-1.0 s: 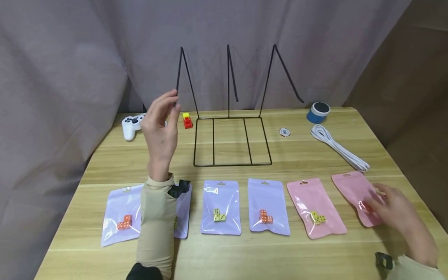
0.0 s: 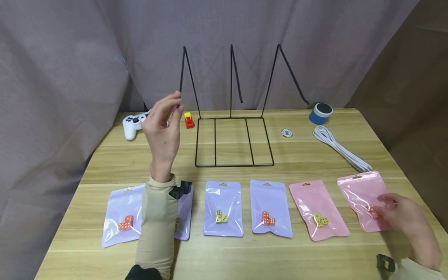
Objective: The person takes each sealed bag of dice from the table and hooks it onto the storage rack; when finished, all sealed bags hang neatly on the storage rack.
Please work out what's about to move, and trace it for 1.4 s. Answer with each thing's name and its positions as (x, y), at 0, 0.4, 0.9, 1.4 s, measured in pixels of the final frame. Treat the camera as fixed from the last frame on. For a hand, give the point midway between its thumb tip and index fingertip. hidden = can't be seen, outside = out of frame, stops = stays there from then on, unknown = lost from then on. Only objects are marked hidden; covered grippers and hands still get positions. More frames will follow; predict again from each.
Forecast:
pink bag of orange dice: (365, 201) (365, 199) (363, 186) (352, 169)
right hand: (383, 201) (391, 198) (387, 185) (373, 170)

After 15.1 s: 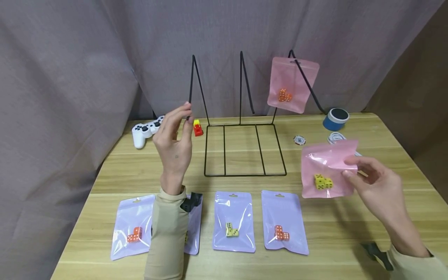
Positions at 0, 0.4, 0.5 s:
pink bag of yellow dice: (328, 169) (323, 157) (323, 155)
right hand: (350, 167) (346, 157) (346, 155)

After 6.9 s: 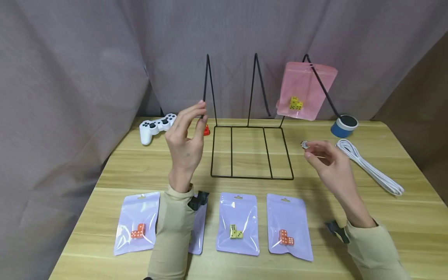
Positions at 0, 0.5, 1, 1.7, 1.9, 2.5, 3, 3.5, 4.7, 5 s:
purple bag of orange dice: (288, 226) (288, 226) (288, 226) (288, 226) (288, 226) (287, 226) (285, 227) (287, 223) (286, 196) (285, 193)
right hand: (313, 149) (316, 169) (314, 186) (316, 210) (316, 215) (310, 218) (307, 220) (308, 218) (309, 197) (309, 194)

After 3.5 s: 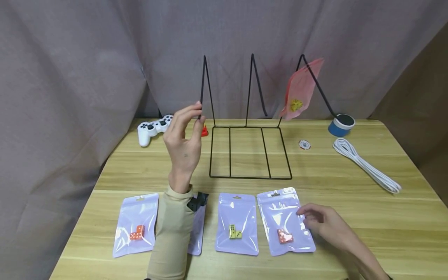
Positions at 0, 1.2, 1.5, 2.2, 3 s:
purple bag of orange dice: (285, 222) (283, 195) (282, 192) (277, 180) (266, 159)
right hand: (306, 217) (306, 196) (307, 193) (303, 182) (293, 164)

